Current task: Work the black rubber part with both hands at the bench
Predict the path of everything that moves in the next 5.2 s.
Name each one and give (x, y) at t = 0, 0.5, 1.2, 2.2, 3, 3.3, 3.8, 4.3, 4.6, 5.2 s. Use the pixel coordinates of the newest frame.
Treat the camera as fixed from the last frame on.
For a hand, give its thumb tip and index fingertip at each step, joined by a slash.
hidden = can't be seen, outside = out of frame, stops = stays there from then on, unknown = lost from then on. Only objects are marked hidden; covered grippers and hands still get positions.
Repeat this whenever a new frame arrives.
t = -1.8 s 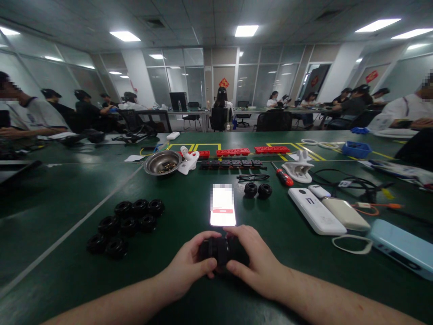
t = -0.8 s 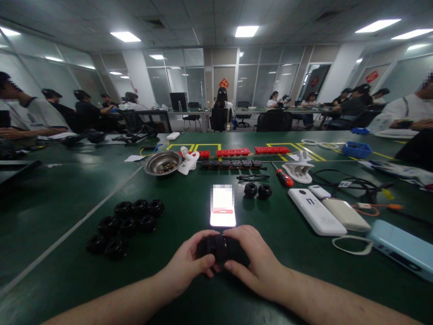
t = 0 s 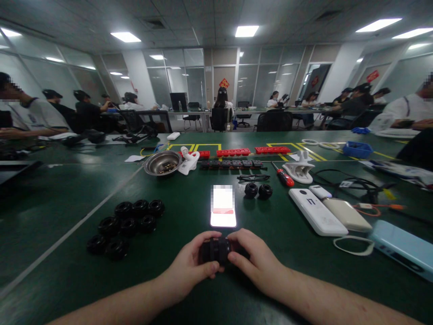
left hand: (220, 263)/(218, 236) (221, 267)/(219, 238) (216, 257)/(220, 241) (222, 271)/(221, 240) (216, 255)/(220, 241) (221, 271)/(221, 240) (222, 272)/(220, 240) (221, 273)/(221, 242) (215, 255)/(221, 244) (216, 257)/(220, 242)
right hand: (230, 255)/(226, 246) (230, 254)/(228, 248) (227, 264)/(227, 247) (228, 252)/(231, 250) (226, 269)/(222, 245) (228, 254)/(229, 252) (229, 255)/(231, 252) (233, 261)/(230, 249) (226, 276)/(223, 247) (229, 272)/(225, 242)

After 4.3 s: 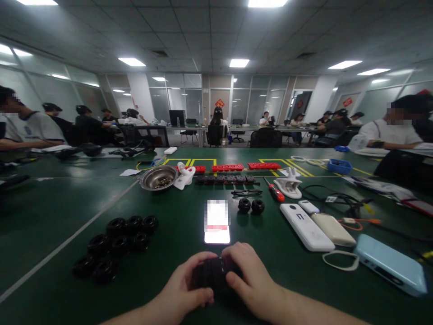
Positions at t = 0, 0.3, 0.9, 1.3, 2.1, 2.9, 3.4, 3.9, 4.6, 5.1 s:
left hand: (215, 291)/(215, 259) (209, 272)/(215, 261) (210, 274)/(214, 259) (213, 278)/(216, 258) (215, 288)/(215, 258) (212, 277)/(215, 259) (212, 283)/(213, 256) (211, 292)/(214, 259) stops
right hand: (226, 277)/(223, 266) (219, 293)/(217, 264) (222, 289)/(219, 259) (221, 283)/(220, 263) (221, 280)/(221, 259) (219, 291)/(217, 261) (220, 290)/(216, 259) (222, 289)/(218, 258) (222, 281)/(220, 259) (222, 278)/(219, 257)

